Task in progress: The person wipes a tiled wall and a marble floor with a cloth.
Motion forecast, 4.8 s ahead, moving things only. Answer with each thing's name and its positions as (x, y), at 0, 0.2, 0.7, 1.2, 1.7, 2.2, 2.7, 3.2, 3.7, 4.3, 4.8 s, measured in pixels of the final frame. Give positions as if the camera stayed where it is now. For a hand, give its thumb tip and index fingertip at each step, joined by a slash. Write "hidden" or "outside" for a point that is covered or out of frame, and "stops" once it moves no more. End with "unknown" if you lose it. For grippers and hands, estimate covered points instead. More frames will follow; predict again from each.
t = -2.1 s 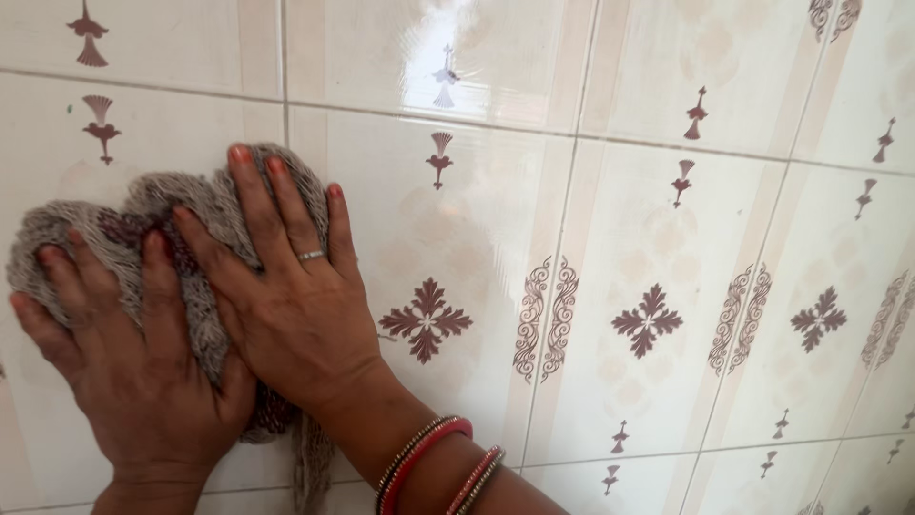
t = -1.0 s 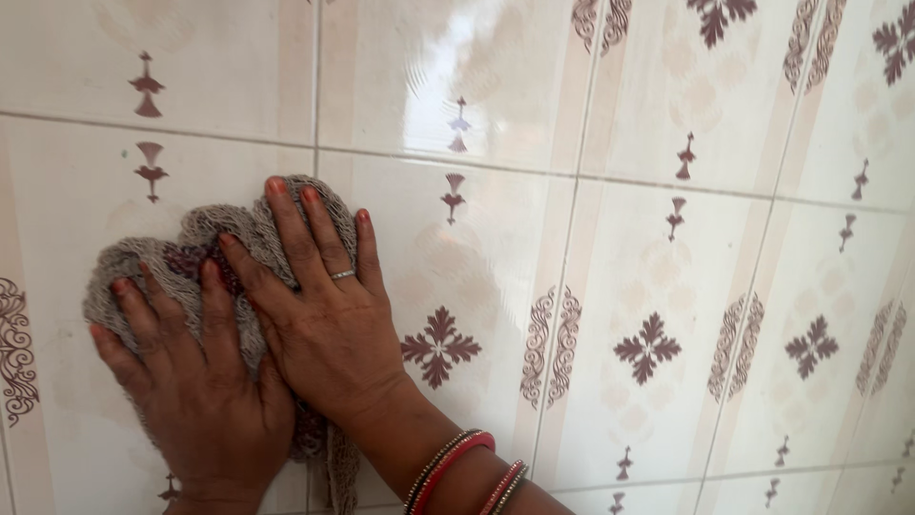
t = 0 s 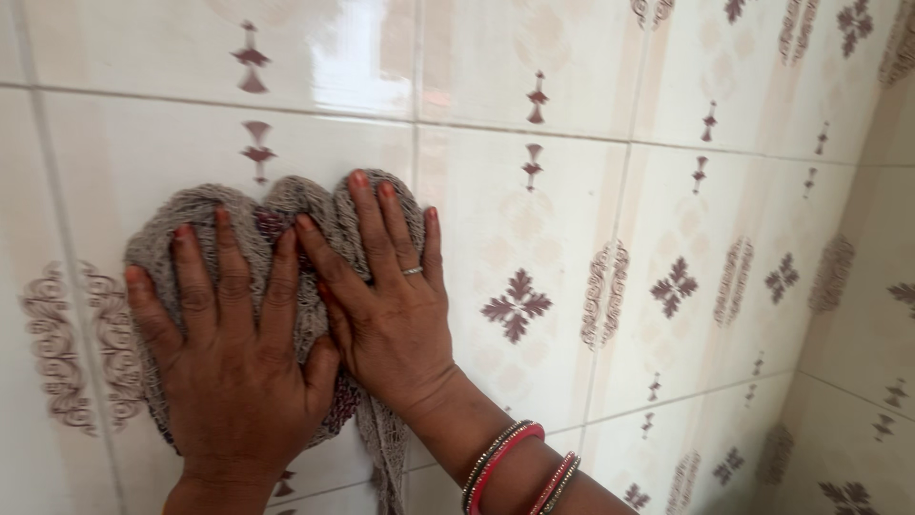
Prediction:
grey and maroon knitted cloth: (293, 300) (383, 326) (466, 414) (397, 361) (192, 264) (211, 278) (377, 328) (439, 370) (438, 376) (124, 299) outside
left hand: (324, 316)/(282, 229) (413, 349)/(384, 265) (479, 443)/(477, 376) (416, 380)/(393, 311) (201, 296)/(139, 215) (217, 309)/(141, 218) (401, 337)/(368, 263) (465, 388)/(449, 316) (447, 404)/(438, 329) (130, 302)/(79, 226) outside
right hand: (321, 278)/(299, 213) (414, 306)/(405, 249) (490, 398)/(489, 365) (418, 350)/(419, 294) (203, 264)/(168, 190) (229, 265)/(205, 196) (402, 318)/(392, 263) (462, 361)/(459, 315) (474, 361)/(465, 318) (152, 265)/(136, 191) outside

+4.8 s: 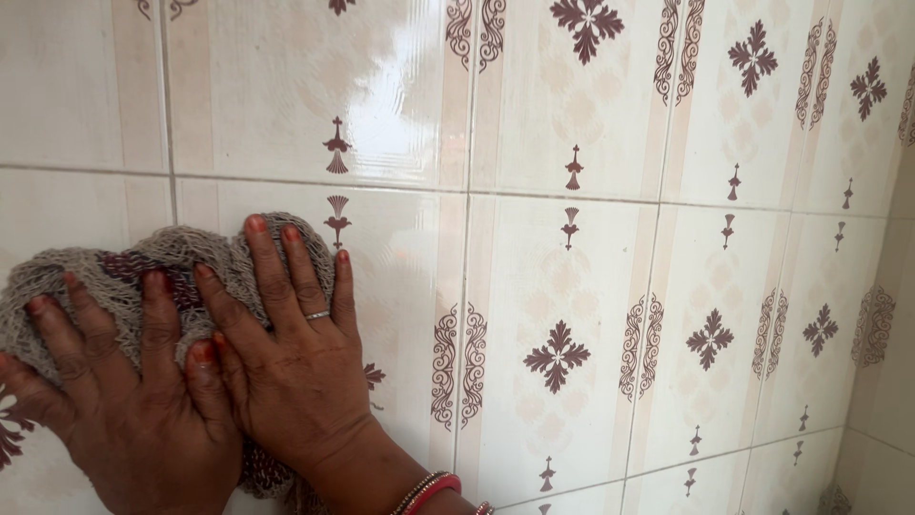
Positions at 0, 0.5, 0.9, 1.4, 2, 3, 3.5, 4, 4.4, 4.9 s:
grey and maroon knitted cloth: (193, 343) (345, 447) (395, 478) (469, 356) (553, 398) (547, 381) (465, 281) (441, 381) (424, 258) (392, 343)
left hand: (194, 337)/(157, 274) (356, 455)/(337, 394) (412, 494)/(392, 433) (493, 356)/(471, 294) (567, 409)/(561, 348) (560, 383)/(555, 329) (489, 258)/(469, 210) (452, 368)/(431, 321) (449, 246)/(423, 191) (406, 332)/(389, 275)
right hand: (210, 336)/(202, 268) (362, 450)/(357, 396) (414, 486)/(406, 440) (477, 354)/(480, 298) (574, 397)/(585, 348) (569, 379)/(582, 332) (486, 264)/(497, 222) (461, 361)/(466, 318) (440, 241)/(453, 194) (403, 330)/(417, 277)

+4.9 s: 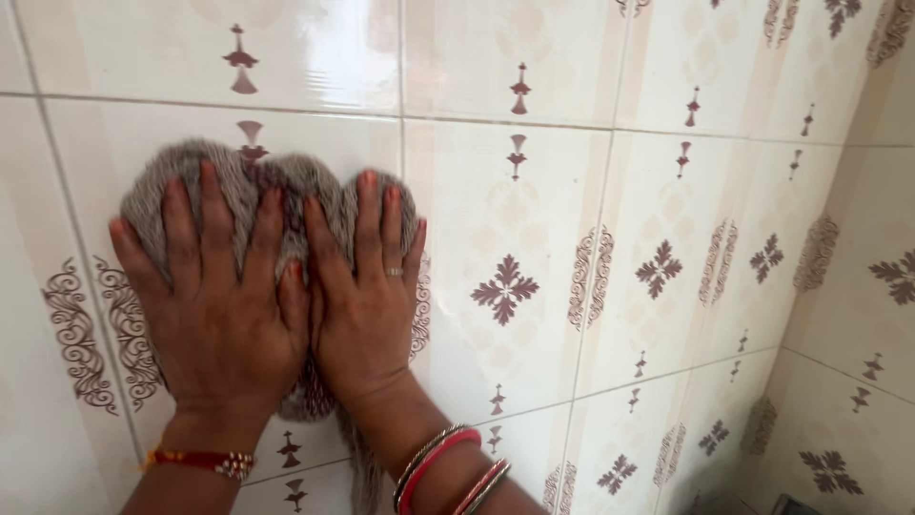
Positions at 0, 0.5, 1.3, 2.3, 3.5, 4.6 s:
grey and maroon knitted cloth: (282, 272) (204, 295) outside outside outside (367, 339)
left hand: (291, 257)/(272, 190) (213, 283)/(176, 220) outside outside outside (390, 338)/(371, 290)
right hand: (300, 258)/(312, 195) (220, 287)/(225, 213) outside outside outside (394, 343)/(387, 302)

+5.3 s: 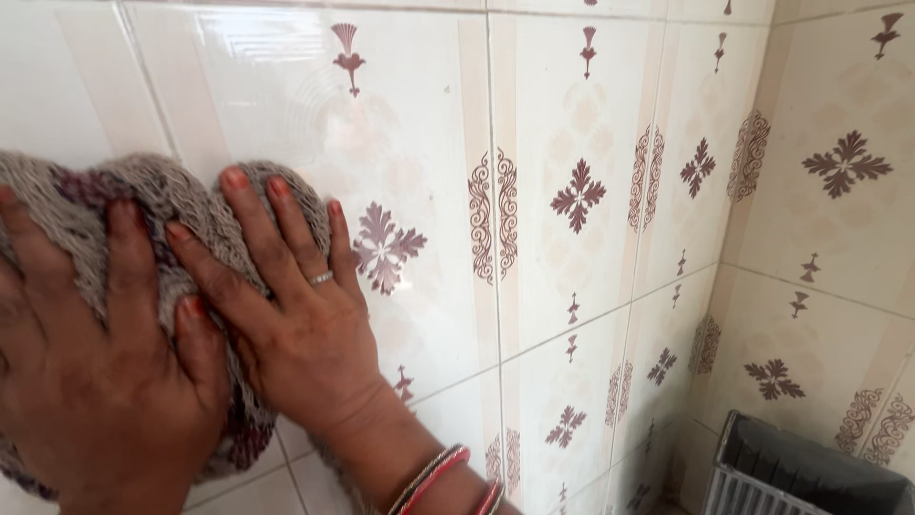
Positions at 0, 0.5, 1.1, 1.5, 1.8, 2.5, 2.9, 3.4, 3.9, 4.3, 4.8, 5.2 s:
grey and maroon knitted cloth: (164, 308) (99, 328) outside (126, 331) (227, 363) outside (70, 319) (59, 325) (60, 335) (46, 314) (153, 392) (50, 323)
left hand: (183, 280)/(125, 200) (113, 305)/(83, 223) outside (170, 307)/(99, 225) (265, 357)/(229, 279) outside (102, 298)/(24, 214) (56, 302)/(17, 219) (100, 383)/(40, 255) (71, 315)/outside (169, 407)/(131, 332) (70, 330)/(19, 243)
right hand: (201, 290)/(175, 220) (159, 317)/(148, 238) outside (192, 312)/(168, 242) (269, 348)/(257, 284) (64, 423)/outside (108, 312)/(77, 238) (112, 363)/(88, 273) (130, 329)/(85, 248) (117, 308)/(83, 223) (194, 387)/(176, 316) (121, 318)/(88, 236)

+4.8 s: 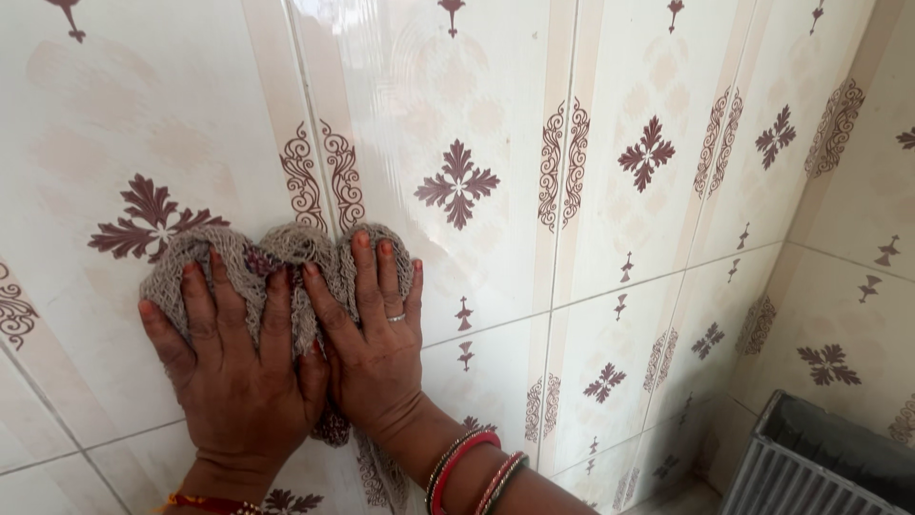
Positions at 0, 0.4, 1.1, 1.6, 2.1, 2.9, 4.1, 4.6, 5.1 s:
grey and maroon knitted cloth: (293, 322) (237, 256) (248, 248) (261, 300) (250, 318) (214, 329) outside outside outside
left hand: (307, 335)/(276, 273) (258, 260)/(217, 193) (263, 249)/(229, 180) (279, 312)/(245, 251) (270, 332)/(233, 268) (238, 341)/(197, 271) outside outside outside
right hand: (319, 323)/(311, 261) (277, 258)/(261, 190) (280, 244)/(270, 176) (293, 314)/(282, 246) (284, 328)/(272, 261) (252, 334)/(230, 267) outside outside outside

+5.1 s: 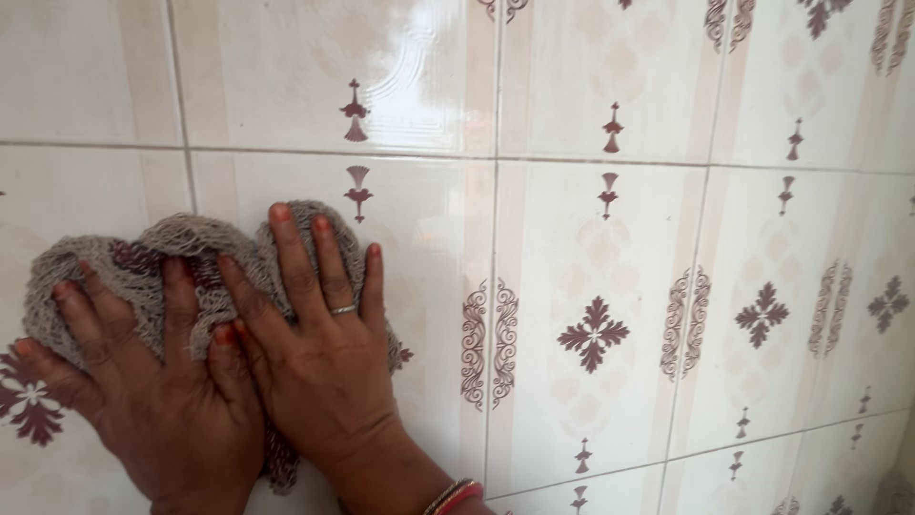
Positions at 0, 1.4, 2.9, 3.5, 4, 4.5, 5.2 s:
grey and maroon knitted cloth: (214, 326) (511, 368) (473, 334) (478, 319) (548, 339) (549, 368) (396, 368)
left hand: (216, 318)/(171, 265) (522, 384)/(506, 331) (492, 327)/(469, 278) (483, 302)/(459, 266) (573, 333)/(543, 293) (563, 372)/(546, 328) (405, 369)/(384, 324)
right hand: (227, 324)/(223, 255) (534, 375)/(536, 326) (483, 337)/(485, 292) (495, 327)/(510, 282) (564, 343)/(575, 300) (570, 368)/(583, 326) (410, 387)/(418, 335)

